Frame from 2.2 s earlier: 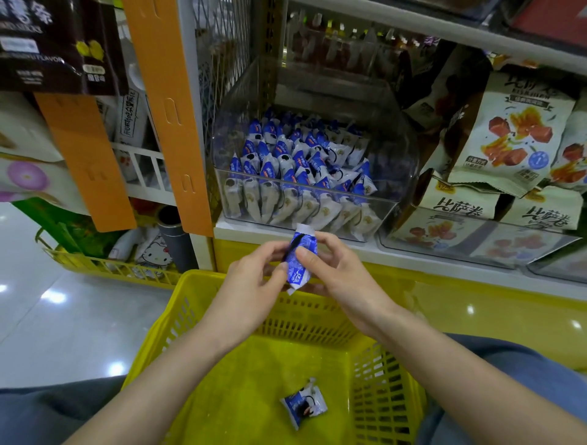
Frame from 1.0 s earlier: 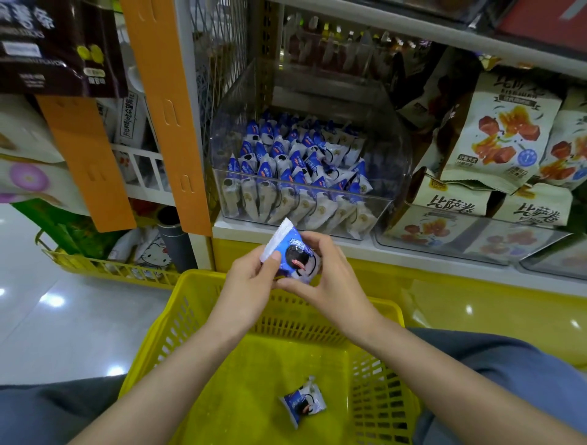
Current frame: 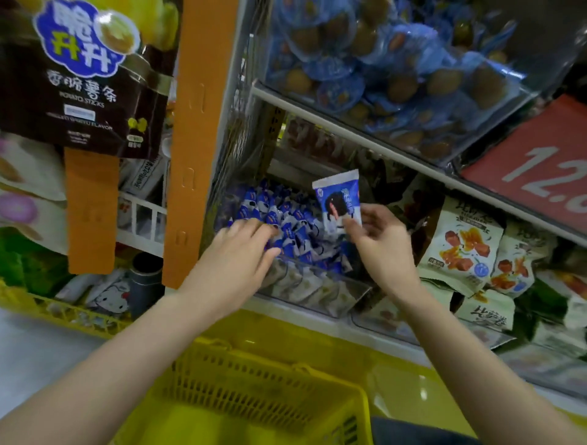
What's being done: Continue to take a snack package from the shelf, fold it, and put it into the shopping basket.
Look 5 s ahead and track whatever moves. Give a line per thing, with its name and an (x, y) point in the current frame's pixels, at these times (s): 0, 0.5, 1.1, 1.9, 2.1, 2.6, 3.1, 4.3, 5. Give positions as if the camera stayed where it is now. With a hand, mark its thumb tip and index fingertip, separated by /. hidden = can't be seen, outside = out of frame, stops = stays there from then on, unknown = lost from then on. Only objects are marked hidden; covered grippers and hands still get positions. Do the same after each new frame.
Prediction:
blue and white cookie packet: (338, 204) (334, 215) (329, 218) (317, 220) (318, 221) hidden hidden hidden hidden
blue and white cookie packet: hidden hidden hidden hidden hidden hidden (270, 170) (267, 342) (280, 357)
left hand: (279, 243)/(279, 227) (273, 249)/(266, 255) (273, 247)/(269, 249) (271, 246)/(272, 248) (271, 244)/(270, 246) (259, 243)/(254, 253) (259, 245)/(256, 255) (261, 315)/(252, 311) (271, 335)/(272, 342)
right hand: (342, 215)/(347, 210) (340, 217)/(343, 216) (330, 225)/(337, 219) (309, 222)/(317, 216) (316, 223)/(322, 222) (267, 176)/(269, 185) (264, 166)/(269, 176) (272, 304)/(281, 326) (292, 326)/(290, 335)

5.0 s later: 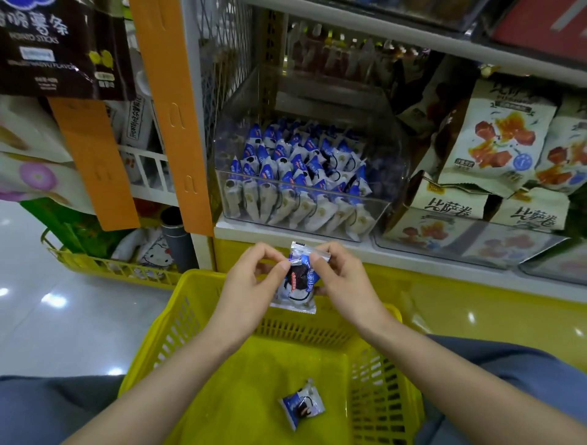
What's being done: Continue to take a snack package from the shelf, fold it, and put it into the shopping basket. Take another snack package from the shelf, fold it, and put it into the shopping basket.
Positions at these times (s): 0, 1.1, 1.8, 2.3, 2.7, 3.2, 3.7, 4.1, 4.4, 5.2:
blue and white cookie packet: (298, 279) (295, 373) stops
blue and white cookie packet: hidden hidden hidden hidden hidden hidden (273, 100) (281, 141) (276, 260) (265, 260)
left hand: (287, 261)/(287, 266) (294, 378)/(284, 368) (303, 310)/(302, 299) (263, 175)/(268, 159) (260, 177)/(257, 187) (255, 179)/(258, 186) (257, 187)/(260, 187) (239, 170)/(252, 166) (264, 229)/(272, 234) (242, 233)/(255, 239)
right hand: (309, 252)/(306, 259) (403, 339)/(401, 324) (399, 336)/(402, 332) (327, 193)/(323, 168) (286, 114)/(288, 114) (268, 116)/(283, 120) (276, 82)/(273, 85) (298, 108)/(292, 109) (288, 223)/(275, 233) (281, 270)/(274, 260)

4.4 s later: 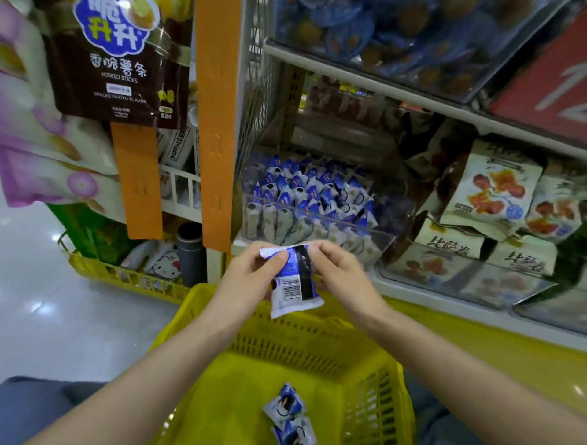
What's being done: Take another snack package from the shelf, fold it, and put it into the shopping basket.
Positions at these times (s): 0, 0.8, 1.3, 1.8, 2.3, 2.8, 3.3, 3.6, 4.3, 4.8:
blue and white cookie packet: (292, 279) (279, 279) (293, 271) (300, 283) (297, 290) (298, 286) (292, 282) (291, 278) (298, 278) (295, 261)
left hand: (284, 250)/(291, 255) (262, 252)/(273, 258) (291, 269)/(289, 263) (304, 288)/(297, 273) (289, 280)/(288, 270) (289, 286)/(297, 270) (280, 270)/(289, 270) (273, 267)/(282, 267) (298, 261)/(292, 254) (287, 246)/(293, 238)
right hand: (305, 246)/(293, 254) (293, 289)/(287, 280) (297, 287)/(297, 270) (305, 277)/(292, 274) (293, 286)/(290, 274) (298, 278)/(296, 270) (275, 298)/(296, 259) (311, 269)/(304, 274) (307, 279)/(298, 280) (296, 272)/(294, 257)

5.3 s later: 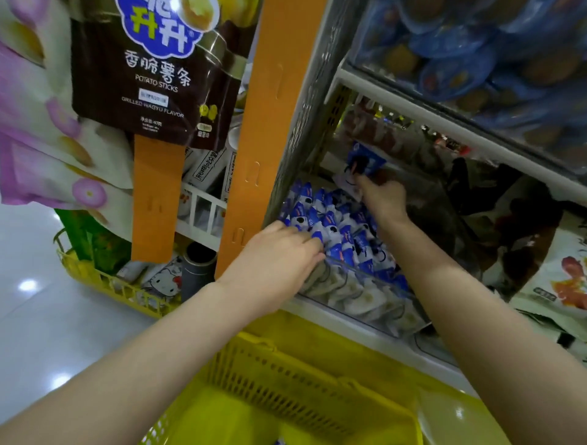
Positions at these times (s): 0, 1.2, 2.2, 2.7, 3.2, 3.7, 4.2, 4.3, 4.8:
blue and white cookie packet: (359, 170) (319, 180) hidden hidden hidden hidden hidden hidden hidden
blue and white cookie packet: hidden hidden (339, 185) (353, 202) (311, 373) (314, 381) (321, 351) (316, 358) (311, 383)
left hand: (332, 246)/(326, 245) (315, 255)/(315, 258) (320, 253)/(315, 259) (320, 264)/(328, 238) (313, 333)/(314, 338) (320, 324)/(328, 347) (299, 314)/(306, 330) (309, 325)/(314, 344) (311, 329)/(307, 354)
right hand: (355, 174)/(359, 177) (316, 179)/(319, 183) (334, 184)/(339, 185) (367, 184)/(375, 181) (327, 335)/(321, 338) (326, 344)/(327, 349) (318, 383)/(322, 343) (310, 377)/(319, 327) (320, 347)/(319, 356)

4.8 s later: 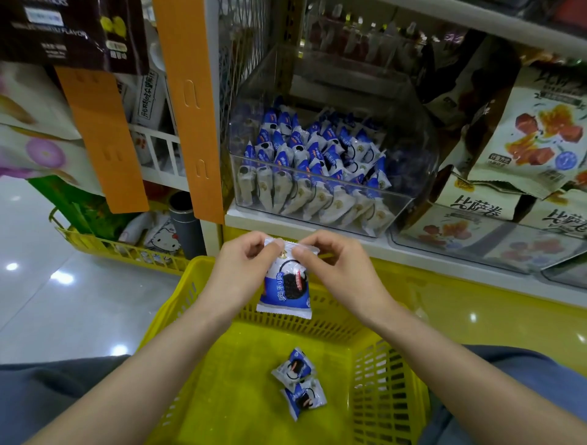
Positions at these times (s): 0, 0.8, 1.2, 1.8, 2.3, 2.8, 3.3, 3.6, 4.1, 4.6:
blue and white cookie packet: (287, 279) (288, 243) (295, 242) (300, 251) (297, 261) (291, 264) (296, 256) (285, 254) (281, 255) (289, 241)
left hand: (282, 237)/(280, 257) (281, 244)/(289, 238) (287, 244)/(287, 223) (283, 252)/(290, 218) (286, 247)/(282, 238) (279, 244)/(270, 257) (282, 250)/(287, 250) (293, 244)/(296, 242) (266, 221)/(284, 231) (289, 221)/(292, 214)
right hand: (291, 249)/(289, 256) (282, 276)/(279, 267) (303, 240)/(288, 241) (290, 253)/(287, 244) (283, 264)/(291, 251) (281, 268)/(287, 255) (290, 258)/(296, 242) (276, 279)/(288, 244) (293, 255)/(293, 255) (298, 250)/(291, 234)

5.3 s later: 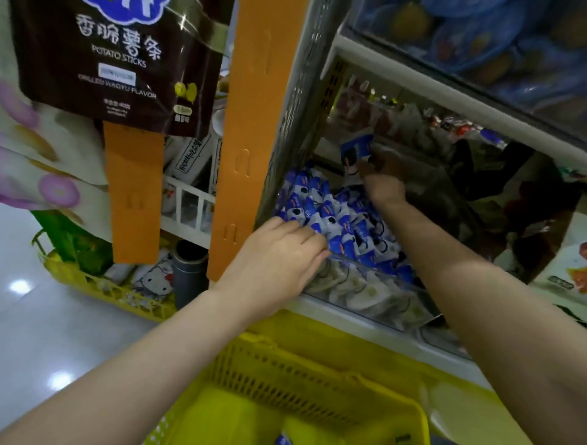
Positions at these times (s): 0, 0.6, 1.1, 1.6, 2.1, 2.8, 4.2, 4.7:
blue and white cookie packet: (357, 158) (324, 171) hidden hidden hidden hidden hidden hidden
blue and white cookie packet: hidden hidden hidden (354, 161) (362, 273) (302, 385) (315, 402) (320, 405)
left hand: (326, 248)/(313, 255) (327, 245)/(315, 253) (327, 245)/(316, 253) (326, 250)/(315, 260) (349, 288)/(339, 263) (301, 334)/(297, 360) (316, 345)/(321, 360) (320, 344)/(310, 368)
right hand: (359, 157)/(363, 157) (324, 161)/(324, 178) (349, 174)/(353, 181) (363, 146)/(366, 151) (379, 255)/(384, 262) (307, 354)/(307, 358) (315, 355)/(316, 350) (324, 359)/(322, 361)

